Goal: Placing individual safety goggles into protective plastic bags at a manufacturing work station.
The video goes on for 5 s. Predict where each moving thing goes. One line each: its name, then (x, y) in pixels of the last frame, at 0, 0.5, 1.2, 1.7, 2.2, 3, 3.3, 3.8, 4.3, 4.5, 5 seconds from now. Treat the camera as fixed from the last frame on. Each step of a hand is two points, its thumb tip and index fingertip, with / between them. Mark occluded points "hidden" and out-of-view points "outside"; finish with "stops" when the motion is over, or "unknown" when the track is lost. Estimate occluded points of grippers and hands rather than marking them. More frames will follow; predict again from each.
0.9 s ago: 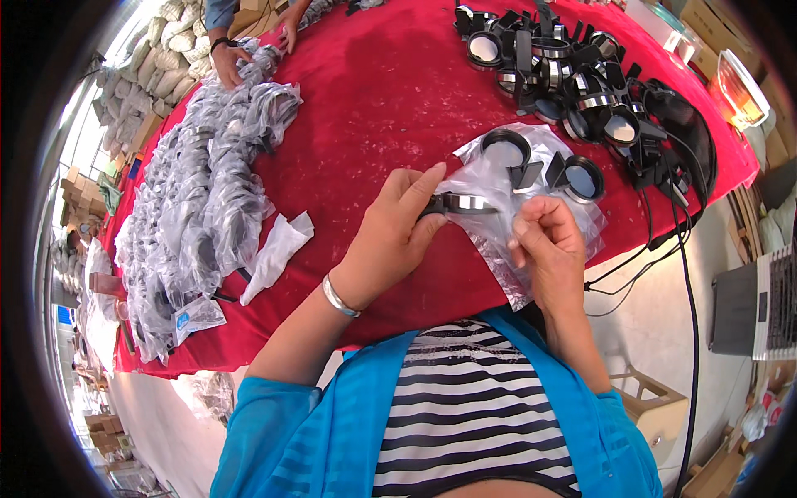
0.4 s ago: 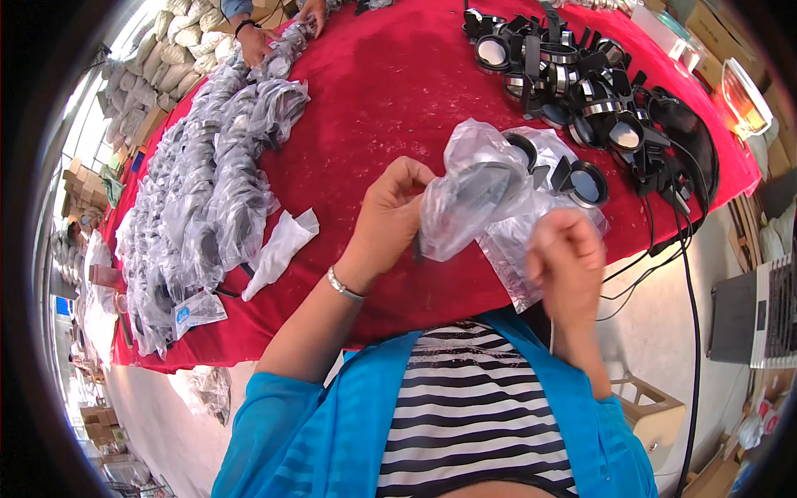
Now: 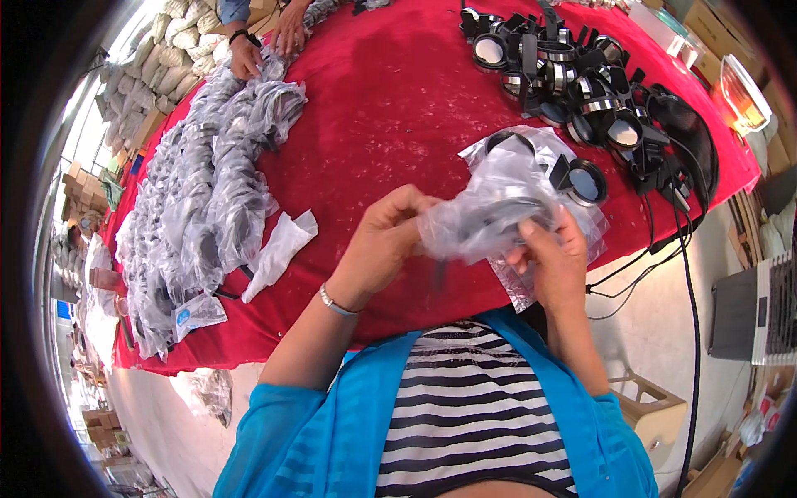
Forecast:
black goggle with metal rim: (501, 218) (471, 233) (278, 114) (284, 105) stops
clear plastic bag: (488, 212) (468, 238) (282, 114) (287, 107) stops
heap of black goggles: (575, 85) (575, 85) (575, 85) (575, 85) (575, 85) (575, 85) (564, 73) (536, 88) (510, 104) (505, 108) (494, 98)
black goggle with round pale lens: hidden hidden hidden hidden (528, 76) (455, 111) stops
left hand: (435, 214)/(432, 215) (449, 250)/(450, 231) (278, 131)/(275, 132) (455, 105)/(447, 80) (532, 94)/(524, 86) (366, 113)/(376, 112) (367, 121)/(381, 127) (367, 121)/(383, 130) (364, 125)/(380, 131) stops
right hand: (527, 224)/(525, 203) (490, 246)/(500, 232) (512, 241)/(506, 235) (522, 240)/(527, 219) (518, 250)/(521, 231) (632, 71)/(640, 69) (601, 29)/(615, 37) (502, 55)/(494, 60) (503, 11)/outside (461, 18)/(472, 4) (482, 32)/(478, 40)

